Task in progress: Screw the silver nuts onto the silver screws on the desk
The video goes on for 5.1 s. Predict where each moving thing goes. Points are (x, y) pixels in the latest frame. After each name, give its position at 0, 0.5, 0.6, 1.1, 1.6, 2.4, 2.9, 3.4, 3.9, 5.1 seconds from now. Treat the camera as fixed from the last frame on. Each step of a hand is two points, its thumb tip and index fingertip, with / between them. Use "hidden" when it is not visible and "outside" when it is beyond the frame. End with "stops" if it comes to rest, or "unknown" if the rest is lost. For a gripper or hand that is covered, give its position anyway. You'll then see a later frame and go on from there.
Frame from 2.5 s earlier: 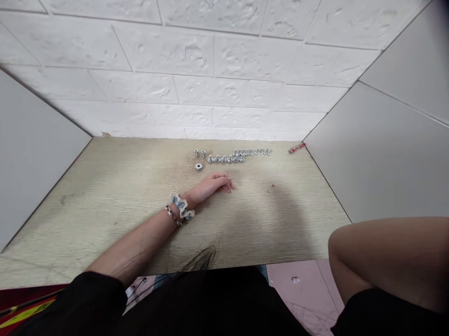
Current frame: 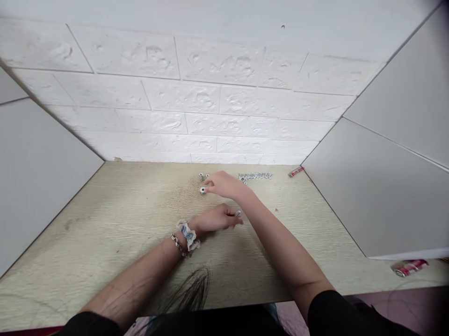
silver screw: (239, 214) (236, 226) (236, 225) (234, 209) (222, 193) (223, 193) (224, 197) (224, 197) (225, 194) hidden
silver washer: hidden hidden hidden hidden (223, 188) (223, 192) (224, 197) (224, 197) (225, 194) hidden
left hand: (244, 221)/(237, 229) (240, 238)/(243, 242) (240, 238)/(243, 241) (241, 216)/(242, 218) (231, 194)/(226, 203) (231, 195)/(231, 194) (231, 199)/(230, 205) (232, 199)/(230, 204) (233, 197)/(231, 202) (231, 214)/(233, 218)
right hand: (205, 190)/(206, 189) (203, 194)/(202, 192) (203, 194)/(203, 192) (208, 187)/(208, 185) (228, 196)/(222, 195) (225, 191)/(227, 196) (201, 177)/(201, 176) (201, 176)/(202, 176) (227, 186)/(221, 180) (222, 199)/(222, 190)

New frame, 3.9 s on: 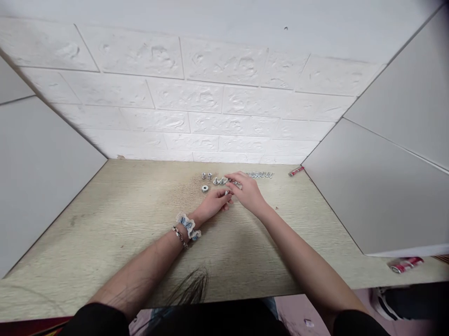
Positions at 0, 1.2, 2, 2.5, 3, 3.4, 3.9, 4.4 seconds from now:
silver nut: (229, 180) hidden (232, 189) (228, 192) hidden hidden hidden hidden
left hand: (235, 195)/(233, 200) (232, 212)/(234, 215) (233, 194)/(226, 201) (230, 202)/(229, 207) (232, 207)/(235, 211) (231, 188)/(231, 194) (236, 196)/(237, 186) (232, 190)/(224, 178)
right hand: (229, 184)/(223, 178) (224, 197)/(224, 188) (235, 189)/(229, 185) (228, 194)/(226, 192) (221, 200)/(218, 187) (231, 188)/(224, 188) (226, 200)/(224, 185) (223, 202)/(220, 185)

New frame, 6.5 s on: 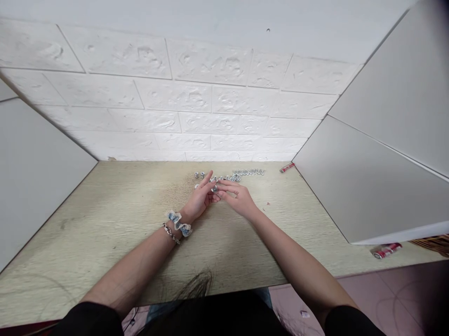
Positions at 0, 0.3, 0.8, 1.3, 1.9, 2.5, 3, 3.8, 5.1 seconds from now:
silver screw: (215, 189) (215, 190) (215, 190) (228, 197) (221, 189) hidden hidden (244, 176) hidden
silver washer: (215, 189) (215, 190) (215, 190) hidden hidden hidden hidden (244, 177) hidden
silver nut: (216, 189) (216, 189) (216, 189) (229, 197) hidden hidden hidden (244, 175) hidden
left hand: (217, 184)/(212, 172) (229, 197)/(224, 178) (216, 184)/(212, 173) (230, 198)/(221, 176) (222, 188)/(221, 177) (228, 194)/(227, 182) (230, 194)/(232, 197) (228, 194)/(231, 192) (228, 193)/(225, 183)
right hand: (219, 193)/(215, 189) (220, 199)/(222, 193) (219, 193)/(215, 190) (221, 199)/(215, 189) (221, 191)/(218, 188) (221, 198)/(217, 197) (223, 199)/(218, 196) (246, 176)/(243, 177) (225, 176)/(225, 180)

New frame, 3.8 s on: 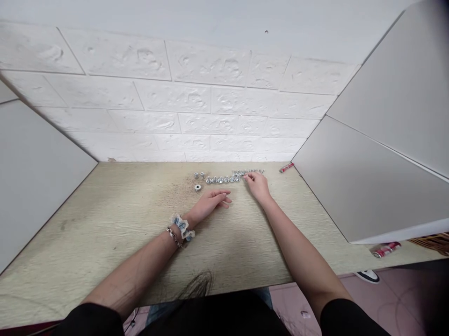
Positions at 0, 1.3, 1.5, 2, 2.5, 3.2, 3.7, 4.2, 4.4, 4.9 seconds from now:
silver screw: hidden (224, 183) (223, 190) (226, 228) (230, 229) (232, 224) (231, 220) (218, 188) (218, 187) (217, 184)
left hand: (228, 194)/(231, 192) (227, 193)/(224, 184) (228, 192)/(227, 192) (228, 232)/(231, 232) (228, 236)/(234, 234) (231, 232)/(235, 231) (231, 228)/(235, 228) (225, 190)/(224, 194) (223, 188)/(224, 190) (221, 189)/(221, 193)
right hand: (245, 176)/(243, 178) (225, 177)/(225, 180) (223, 187)/(222, 191) (199, 191)/(198, 184) (197, 193)/(198, 189) (196, 194)/(198, 189) (198, 189)/(199, 185) (223, 187)/(219, 182) (222, 190)/(218, 186) (220, 189)/(215, 185)

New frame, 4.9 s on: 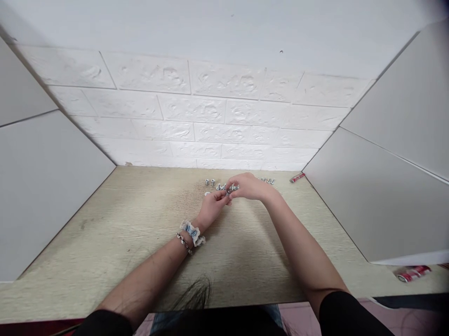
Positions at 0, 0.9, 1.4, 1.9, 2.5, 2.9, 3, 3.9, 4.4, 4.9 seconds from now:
silver screw: (229, 191) (229, 193) (239, 207) (237, 205) (230, 196) (231, 196) (231, 197) hidden hidden (230, 195)
silver washer: (229, 190) (229, 193) (239, 207) (237, 205) (230, 196) (231, 196) (231, 196) hidden hidden hidden
silver nut: hidden hidden hidden hidden (227, 178) (233, 195) (233, 196) hidden hidden hidden
left hand: (233, 196)/(232, 200) (231, 193)/(230, 189) (243, 213)/(243, 215) (244, 211)/(241, 215) (237, 200)/(235, 204) (235, 199)/(235, 203) (234, 200)/(235, 205) (236, 203)/(238, 207) (232, 200)/(233, 207) (235, 199)/(234, 205)
right hand: (232, 196)/(226, 192) (232, 189)/(231, 197) (215, 182)/(213, 177) (212, 185)/(212, 182) (226, 181)/(221, 177) (234, 197)/(229, 194) (234, 197)/(228, 194) (231, 198)/(236, 199) (227, 195)/(225, 182) (232, 196)/(227, 192)

